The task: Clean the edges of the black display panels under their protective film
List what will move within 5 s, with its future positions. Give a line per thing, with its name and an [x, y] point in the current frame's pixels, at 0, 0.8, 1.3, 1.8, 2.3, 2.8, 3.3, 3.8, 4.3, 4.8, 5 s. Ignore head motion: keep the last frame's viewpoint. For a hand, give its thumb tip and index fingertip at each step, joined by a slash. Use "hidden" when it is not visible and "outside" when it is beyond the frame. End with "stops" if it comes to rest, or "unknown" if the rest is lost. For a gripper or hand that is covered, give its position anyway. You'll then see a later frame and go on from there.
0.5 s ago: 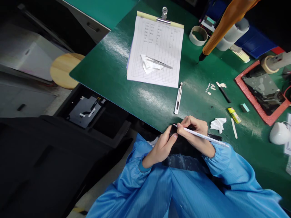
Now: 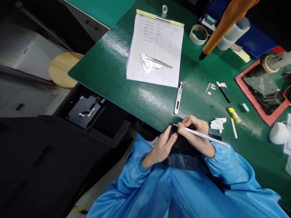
white pen-shaped tool: [202, 136] [202, 136] [203, 136] [202, 136] [202, 136] [203, 136] [205, 136] [214, 124] [209, 103] stops
left hand: [176, 133]/[181, 127] [177, 133]/[181, 128] [177, 133]/[181, 128] [177, 133]/[180, 127] [177, 133]/[181, 127] [177, 133]/[182, 128] [177, 133]/[182, 128] [178, 132]/[183, 128] [170, 132]/[175, 128] [177, 141]/[177, 125] [178, 144]/[177, 128]
right hand: [174, 123]/[186, 132] [174, 122]/[185, 132] [174, 123]/[186, 132] [174, 123]/[185, 133] [173, 123]/[186, 133] [174, 123]/[188, 133] [173, 124]/[187, 133] [187, 110]/[192, 115] [224, 111]/[225, 103] [193, 144]/[202, 126] [171, 138]/[187, 119]

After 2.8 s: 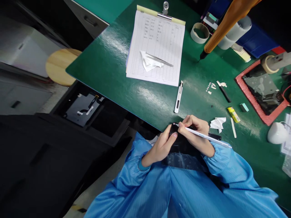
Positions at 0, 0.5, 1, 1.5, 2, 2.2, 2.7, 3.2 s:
black display panel with protective film: [191, 152] [191, 151] [191, 150] [192, 153] [193, 154] [193, 156] [191, 157] [190, 159]
white pen-shaped tool: [203, 136] [205, 135] [214, 124] [209, 103] stops
left hand: [177, 132]/[181, 127] [177, 132]/[181, 127] [178, 131]/[182, 127] [169, 131]/[175, 127] [177, 140]/[177, 124] [177, 143]/[177, 127] [178, 144]/[180, 129] [177, 147]/[178, 130]
right hand: [174, 122]/[188, 133] [173, 123]/[187, 132] [188, 109]/[192, 114] [224, 111]/[225, 102] [193, 143]/[202, 125] [171, 137]/[187, 118] [193, 126]/[197, 116] [194, 125]/[195, 121]

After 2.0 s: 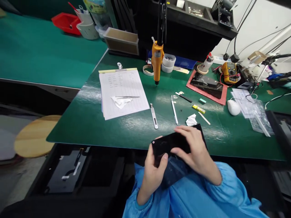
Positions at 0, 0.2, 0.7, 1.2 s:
black display panel with protective film: [180, 154] [181, 156] [179, 158] [182, 160]
left hand: [166, 150]/[162, 137] [167, 153]/[163, 139] [168, 153]/[165, 139] [171, 157]/[167, 142]
right hand: [173, 146]/[174, 129] [156, 150]/[162, 129] [167, 133]/[168, 125] [167, 132]/[169, 129]

